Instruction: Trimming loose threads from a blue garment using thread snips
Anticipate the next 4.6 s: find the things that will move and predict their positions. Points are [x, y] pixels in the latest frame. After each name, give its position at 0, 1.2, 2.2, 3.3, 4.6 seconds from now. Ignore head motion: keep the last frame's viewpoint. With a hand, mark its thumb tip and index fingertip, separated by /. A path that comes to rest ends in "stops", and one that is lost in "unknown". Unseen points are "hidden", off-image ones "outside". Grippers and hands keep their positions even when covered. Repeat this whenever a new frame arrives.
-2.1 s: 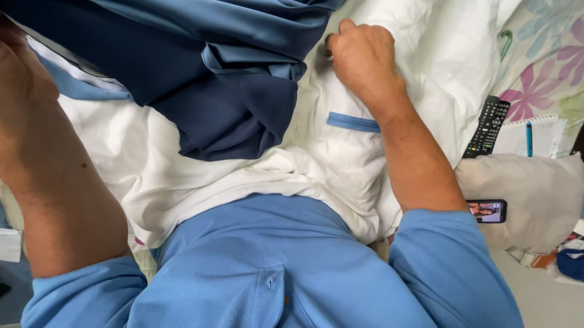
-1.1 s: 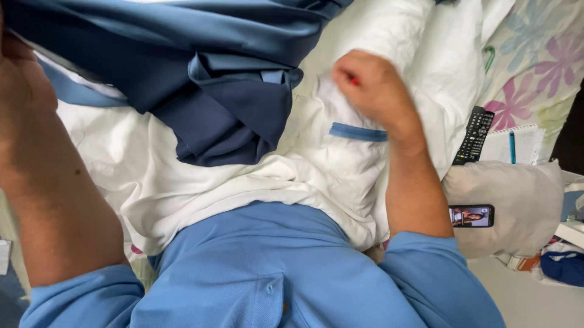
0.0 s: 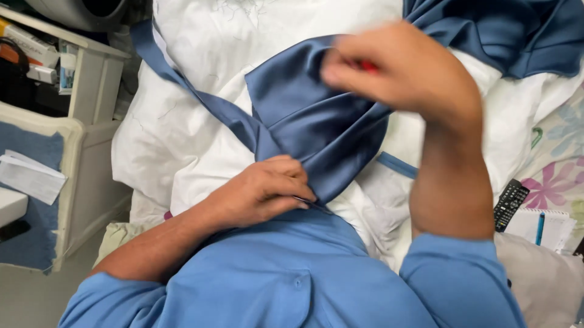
red thread snips: [367, 66] [574, 146] [338, 158] [354, 168] [316, 111]
navy garment with blue waistband: [306, 118] [367, 113] [345, 114] [362, 119] [356, 107]
left hand: [307, 201]/[315, 200] [211, 86]/[209, 54] [260, 67]/[260, 66] [331, 142]/[322, 128] [293, 105]/[289, 113]
right hand: [328, 77]/[337, 82] outside [346, 149]/[336, 148] [363, 148]/[346, 146] [323, 120]/[325, 105]

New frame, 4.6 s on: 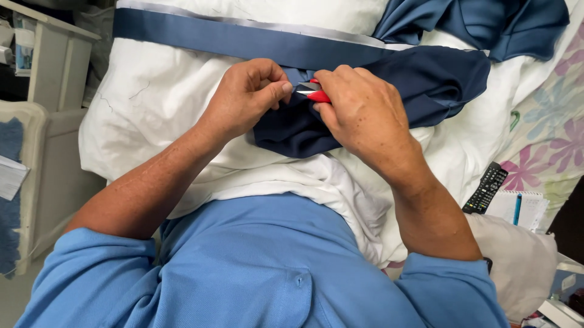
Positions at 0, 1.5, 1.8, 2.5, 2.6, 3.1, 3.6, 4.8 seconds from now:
red thread snips: [314, 92] [348, 76] [394, 80] [383, 110] [366, 120] [397, 118] [397, 99] [370, 51]
navy garment with blue waistband: [356, 87] [351, 96] [351, 96] [358, 105] [360, 101] [361, 102] [358, 96] [357, 100]
right hand: [321, 102]/[323, 86] [343, 81]/[348, 59] [388, 82]/[388, 56] [358, 106]/[373, 102] [345, 118]/[355, 113] [377, 119]/[395, 102] [384, 104]/[391, 85] [366, 58]/[380, 59]

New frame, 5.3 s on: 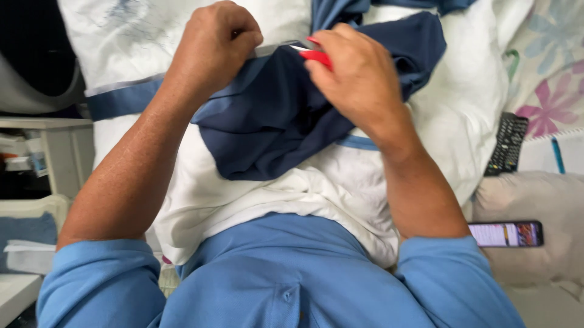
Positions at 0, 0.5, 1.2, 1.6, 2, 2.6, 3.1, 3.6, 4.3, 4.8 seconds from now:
red thread snips: [314, 54] [300, 67] [325, 71] [308, 91] [324, 88] [331, 106] [332, 114] [336, 114] [390, 69] [367, 71]
navy garment with blue waistband: [297, 98] [293, 100] [302, 104] [311, 105] [311, 106] [312, 104] [317, 100] [315, 99] [305, 105] [305, 105]
left hand: [253, 39]/[256, 44] [241, 41]/[248, 44] [212, 49]/[221, 53] [282, 78]/[281, 54] [276, 58]/[298, 57] [291, 42]/[290, 46] [332, 63]/[318, 45] [321, 36]/[320, 41] [307, 10]/[297, 18] unknown
right hand: [308, 65]/[313, 44] [300, 75]/[303, 62] [315, 77]/[322, 68] [298, 100]/[310, 86] [316, 88]/[321, 84] [330, 97]/[329, 100] [333, 107]/[330, 105] [338, 105]/[334, 105] [376, 75]/[393, 51] [354, 77]/[356, 47]

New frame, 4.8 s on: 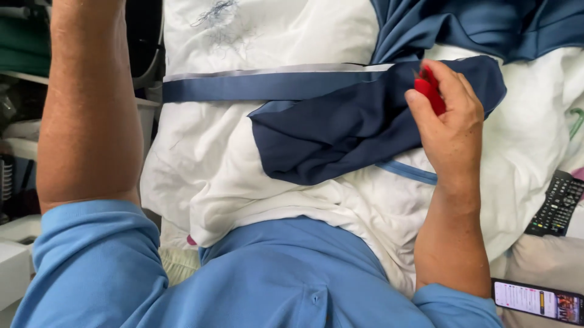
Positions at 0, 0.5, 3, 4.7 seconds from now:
red thread snips: [428, 89] [475, 109] hidden [443, 91]
right hand: [413, 92]/[423, 64] [459, 112]/[479, 88] [497, 91]/[517, 83] [434, 99]/[443, 84]

